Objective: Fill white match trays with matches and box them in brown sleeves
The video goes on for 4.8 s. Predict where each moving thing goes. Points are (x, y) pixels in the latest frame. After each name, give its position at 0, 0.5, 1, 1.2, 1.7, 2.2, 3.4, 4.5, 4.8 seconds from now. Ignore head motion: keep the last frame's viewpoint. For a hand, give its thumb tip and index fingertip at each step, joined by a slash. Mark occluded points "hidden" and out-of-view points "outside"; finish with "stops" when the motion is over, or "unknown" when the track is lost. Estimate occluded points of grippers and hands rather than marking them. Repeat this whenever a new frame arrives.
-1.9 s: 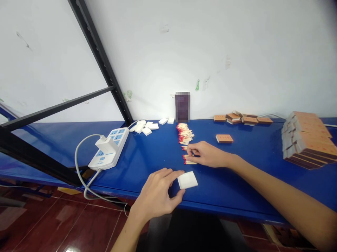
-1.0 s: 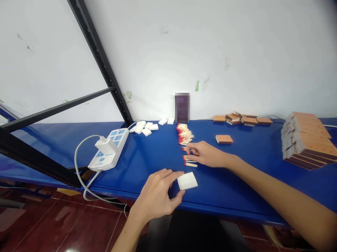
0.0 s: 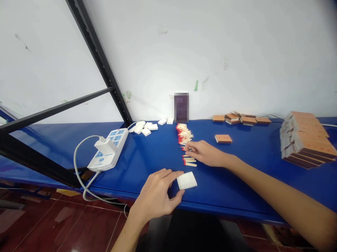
white match tray: (187, 181) (187, 180) (187, 180) (186, 180) (186, 179) (186, 178) (181, 173) (183, 177) (183, 177)
small bunch of red-tipped matches: (190, 161) (189, 160) (189, 161) (188, 161) (189, 161) (189, 159) (186, 160) (181, 176) (181, 179)
left hand: (181, 191)/(184, 174) (180, 191)/(184, 174) (181, 190)/(184, 173) (181, 190)/(184, 173) (180, 188)/(184, 172) (181, 187)/(184, 173) (178, 179)/(179, 167) (177, 184)/(177, 178) (178, 184)/(178, 181)
right hand: (186, 153)/(189, 155) (187, 166)/(190, 163) (188, 160)/(187, 163) (188, 160)/(188, 163) (188, 161)/(188, 165) (188, 160)/(189, 163) (184, 163)/(185, 166) (185, 176)/(180, 177) (182, 182)/(182, 183)

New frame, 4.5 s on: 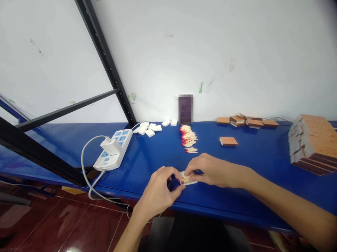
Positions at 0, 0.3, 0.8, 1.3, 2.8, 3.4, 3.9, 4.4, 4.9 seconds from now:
white match tray: (188, 179) (188, 179) (188, 177) (188, 177) (185, 173) (186, 174) stops
left hand: (182, 186)/(182, 180) (183, 186)/(183, 184) (181, 184)/(182, 186) (181, 184)/(182, 183) (182, 180)/(186, 174) (181, 181)/(186, 176) stops
right hand: (190, 178)/(185, 180) (188, 184)/(187, 186) (189, 123)/(196, 117) (184, 118)/(189, 119) (187, 177)/(193, 171) (191, 157)/(192, 159) (195, 151)/(195, 154) stops

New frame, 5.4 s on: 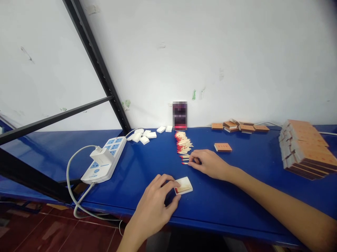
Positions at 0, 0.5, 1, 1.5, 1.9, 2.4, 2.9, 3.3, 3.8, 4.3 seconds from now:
right hand: (190, 162)/(192, 165) (189, 158)/(188, 161) (190, 159)/(190, 162) (190, 163)/(191, 167) (190, 156)/(190, 160) (189, 157)/(188, 160) (189, 157)/(190, 161) (188, 163)/(192, 166) (187, 164)/(189, 167) (185, 167)/(188, 167)

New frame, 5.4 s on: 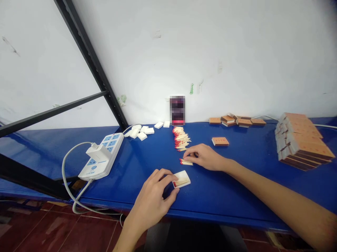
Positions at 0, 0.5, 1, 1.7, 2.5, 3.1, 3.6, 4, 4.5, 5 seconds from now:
small bunch of red-tipped matches: (186, 162) (186, 162) (186, 162) (186, 162) (185, 161) (184, 161) (183, 163) (181, 162) (181, 161) (175, 169)
left hand: (176, 187)/(180, 182) (175, 187)/(180, 182) (175, 188)/(180, 183) (175, 187)/(180, 182) (175, 188)/(180, 182) (176, 187)/(180, 182) (176, 187)/(179, 182) (170, 183)/(169, 181) (170, 183)/(169, 181) (170, 183)/(169, 178)
right hand: (184, 158)/(185, 162) (185, 149)/(184, 152) (184, 155)/(185, 159) (184, 149)/(180, 150) (187, 157)/(184, 155) (191, 161)/(185, 161) (190, 161)/(187, 163) (188, 161)/(185, 162) (187, 161)/(184, 161) (189, 169)/(180, 173)

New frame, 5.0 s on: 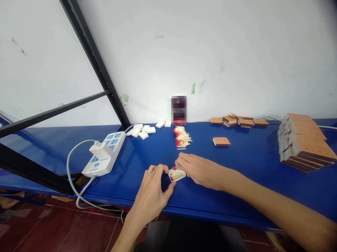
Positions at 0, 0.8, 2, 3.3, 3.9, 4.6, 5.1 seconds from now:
white match tray: (177, 174) (174, 171) (179, 175) (180, 178) (183, 183) stops
small bunch of red-tipped matches: (176, 168) (174, 170) (179, 174) (180, 178) (182, 184) stops
left hand: (170, 182)/(170, 176) (171, 178)/(171, 171) (176, 182)/(178, 174) (175, 185)/(181, 176) (177, 192)/(184, 179) stops
right hand: (190, 168)/(181, 172) (188, 170)/(190, 171) (187, 155)/(187, 151) (189, 152)/(189, 156) (186, 146)/(184, 147) (186, 149)/(187, 153) (188, 151)/(187, 155)

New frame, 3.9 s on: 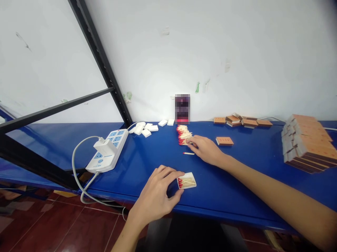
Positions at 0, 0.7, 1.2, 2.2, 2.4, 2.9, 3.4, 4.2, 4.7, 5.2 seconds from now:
right hand: (189, 144)/(187, 146) (190, 147)/(190, 151) (191, 150)/(190, 153) (192, 152)/(192, 155) (190, 152)/(192, 154) (190, 151)/(191, 154) (189, 150)/(188, 152) (189, 151)/(189, 153) (189, 152)/(189, 155) (187, 147)/(186, 149)

